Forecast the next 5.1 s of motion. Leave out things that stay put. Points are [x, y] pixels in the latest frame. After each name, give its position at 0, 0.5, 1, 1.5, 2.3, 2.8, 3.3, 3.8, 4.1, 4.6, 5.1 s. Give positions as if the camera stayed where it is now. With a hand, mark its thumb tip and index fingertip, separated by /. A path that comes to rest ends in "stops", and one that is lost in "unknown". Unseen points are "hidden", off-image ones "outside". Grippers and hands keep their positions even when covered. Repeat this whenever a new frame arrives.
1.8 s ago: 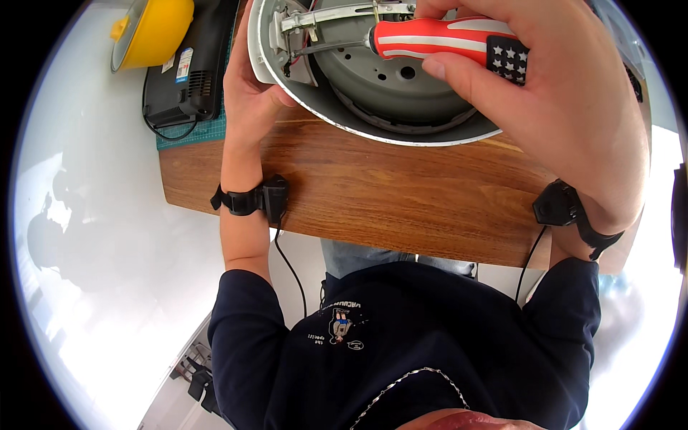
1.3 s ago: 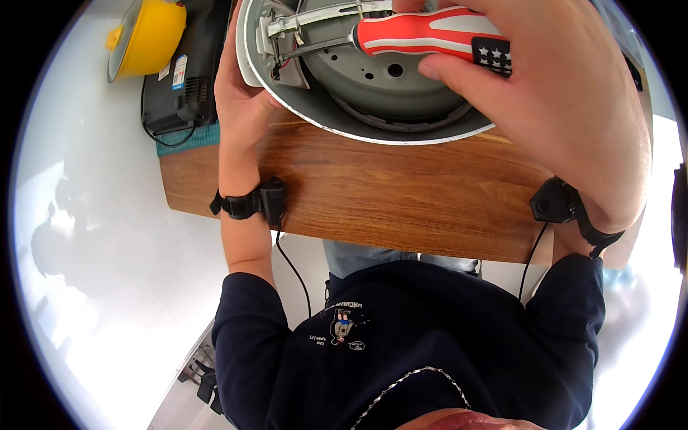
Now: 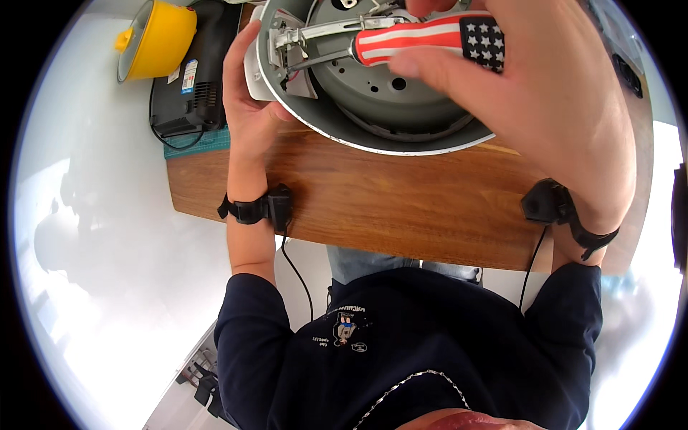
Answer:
round white rice cooker body with grey interior: [387, 71] [397, 66] [406, 64] [402, 68] [402, 74] [401, 74] [395, 75] [400, 73] [406, 71] [408, 69] [399, 73]
screwdriver with stars-and-stripes handle: [411, 42] [430, 39] [430, 52] [424, 52] [418, 58] [415, 58] [414, 54] [418, 63] [430, 56] [437, 46] [431, 60]
left hand: [309, 116]/[250, 23] [315, 106]/[256, 21] [314, 96]/[258, 19] [318, 101]/[258, 17] [310, 110]/[258, 17] [314, 108]/[259, 17] [317, 103]/[256, 22] [314, 104]/[252, 19] [318, 102]/[258, 19] [305, 77]/[255, 19] [271, 91]/[255, 10]
right hand: [436, 74]/[438, 26] [477, 69]/[492, 20] [483, 80]/[509, 2] [465, 67]/outside [434, 77]/outside [446, 74]/outside [414, 26]/outside [465, 55]/[490, 2] [472, 84]/[492, 30] [487, 69]/[486, 20] [469, 89]/[473, 34]

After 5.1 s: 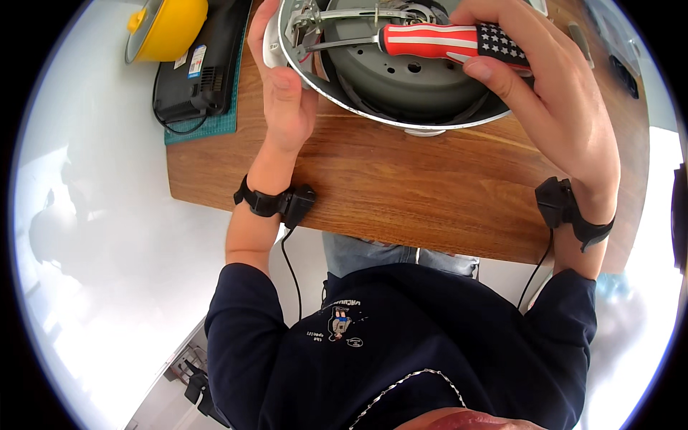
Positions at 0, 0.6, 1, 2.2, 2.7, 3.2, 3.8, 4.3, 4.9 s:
round white rice cooker body with grey interior: [403, 58] [394, 50] [378, 59] [376, 52] [377, 50] [377, 50] [379, 51] [388, 44] [383, 42]
screwdriver with stars-and-stripes handle: [434, 42] [415, 47] [403, 32] [395, 50] [393, 48] [390, 52] [393, 46] [394, 53] [401, 47]
left hand: [283, 64]/outside [286, 56]/[274, 5] [269, 55]/[273, 7] [265, 56]/[271, 9] [264, 57]/[272, 8] [264, 56]/[271, 7] [259, 56]/[272, 7] [238, 58]/[272, 8] [235, 67]/[272, 18]
right hand: [469, 69]/[473, 20] [442, 57]/[451, 18] [441, 71]/[448, 7] [446, 86]/[447, 26] [432, 83]/[435, 15] [421, 89]/[435, 18] [402, 58]/[455, 27] [416, 60]/[431, 26] [456, 42]/[457, 12]

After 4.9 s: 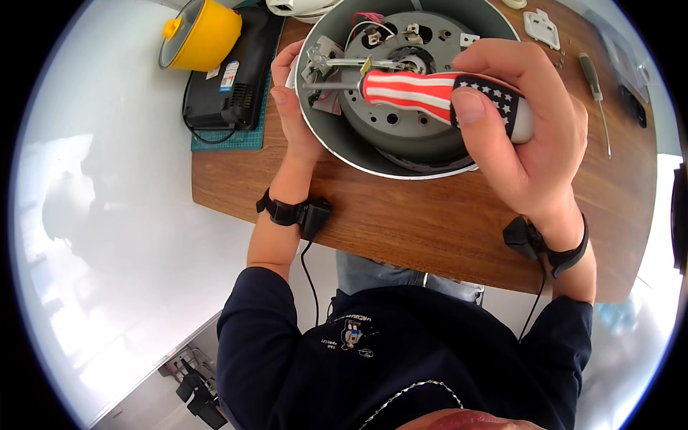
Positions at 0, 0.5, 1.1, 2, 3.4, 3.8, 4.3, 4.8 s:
screwdriver with stars-and-stripes handle: [419, 92] [422, 70] [415, 68] [411, 68] [432, 54] [433, 52] [419, 55] [427, 52]
left hand: [272, 91]/[306, 44] [275, 115]/[301, 46] [286, 123]/[309, 32] [286, 116]/[318, 33] [330, 87]/[297, 34] [312, 130]/[300, 31] [321, 131]/[310, 32] [329, 127]/[311, 28]
right hand: [466, 90]/[470, 61] [489, 85]/[492, 40] [474, 85]/[491, 49] [459, 86]/[481, 51] [506, 83]/[510, 50] [511, 94]/[514, 48] [493, 92]/[503, 45] [499, 92]/[509, 51]

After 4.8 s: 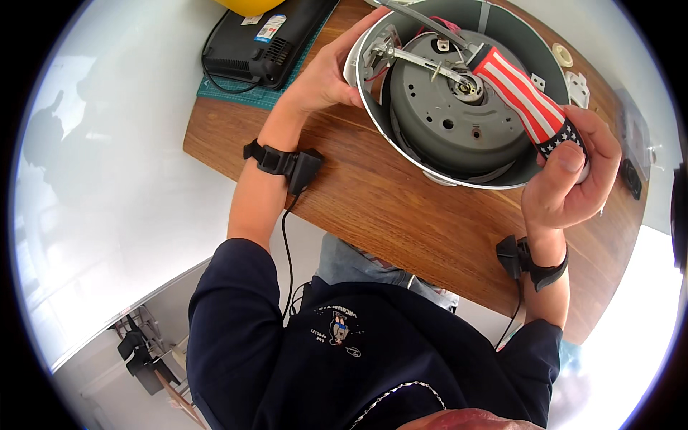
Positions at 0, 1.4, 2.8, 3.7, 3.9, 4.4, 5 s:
round white rice cooker body with grey interior: [458, 86] [480, 89] [501, 85] [502, 84] [503, 83] [483, 88] [483, 88]
screwdriver with stars-and-stripes handle: [511, 83] [507, 84] [666, 147] [575, 95] [575, 95] [623, 94] [638, 68]
left hand: [377, 110]/[384, 11] [317, 43]/[357, 17] [338, 37]/[353, 15] [335, 41]/[354, 15] [336, 40]/[358, 15] [293, 19]/outside [567, 78]/[589, 42]

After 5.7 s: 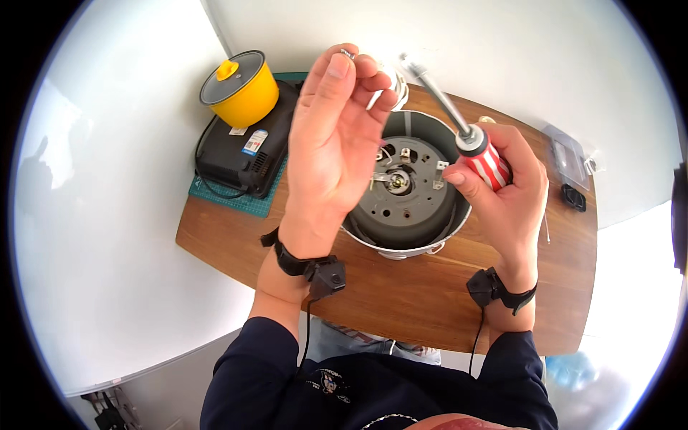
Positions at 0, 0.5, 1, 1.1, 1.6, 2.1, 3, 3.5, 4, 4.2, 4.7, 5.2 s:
screwdriver with stars-and-stripes handle: [478, 150] [464, 147] [459, 145] [457, 146] [465, 112] [463, 115] [425, 160] [414, 163] [410, 164] [409, 165] [408, 153] [406, 146]
small silver screw: [347, 54] [369, 67] [367, 61] [369, 58] hidden hidden hidden hidden hidden hidden hidden hidden
left hand: [330, 67]/[350, 57] [348, 80]/[373, 64] [344, 73]/[381, 60] [354, 63]/[382, 62] [317, 52]/[337, 39] [333, 73]/[354, 58] [315, 163]/[336, 135] [317, 157]/[338, 135] stops
right hand: [437, 172]/[464, 137] [439, 162]/[460, 134] [435, 165]/[469, 142] [438, 170]/[463, 139] [488, 144]/[486, 112] [487, 139]/[482, 112] [443, 172]/[440, 152] [440, 170]/[434, 154] [434, 170]/[430, 153] [434, 170]/[430, 155] [419, 159]/[421, 141] [432, 148]/[425, 114]

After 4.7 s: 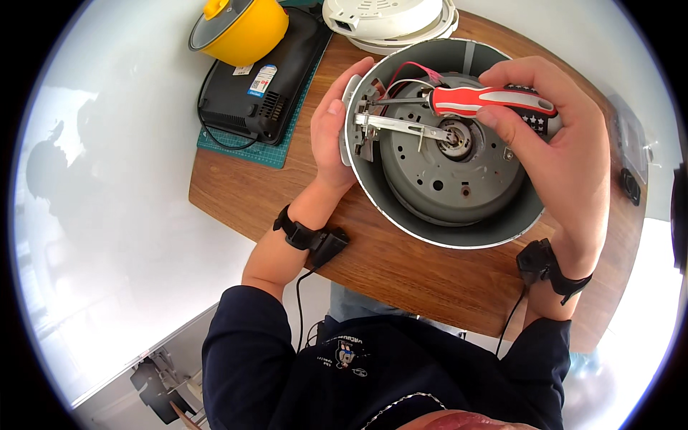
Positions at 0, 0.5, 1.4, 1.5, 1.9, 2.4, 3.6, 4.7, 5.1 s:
screwdriver with stars-and-stripes handle: [473, 102] [471, 92] [466, 104] [465, 102] [463, 105] [462, 103] [454, 107] [456, 109] [471, 115]
right hand: [489, 114]/[493, 86] [510, 102]/[505, 49] [495, 117]/[496, 57] [500, 111]/[493, 53] [493, 117]/[492, 54] [491, 121]/[490, 57] [489, 134]/[491, 72] [496, 138]/[485, 94] [495, 123]/[504, 66]

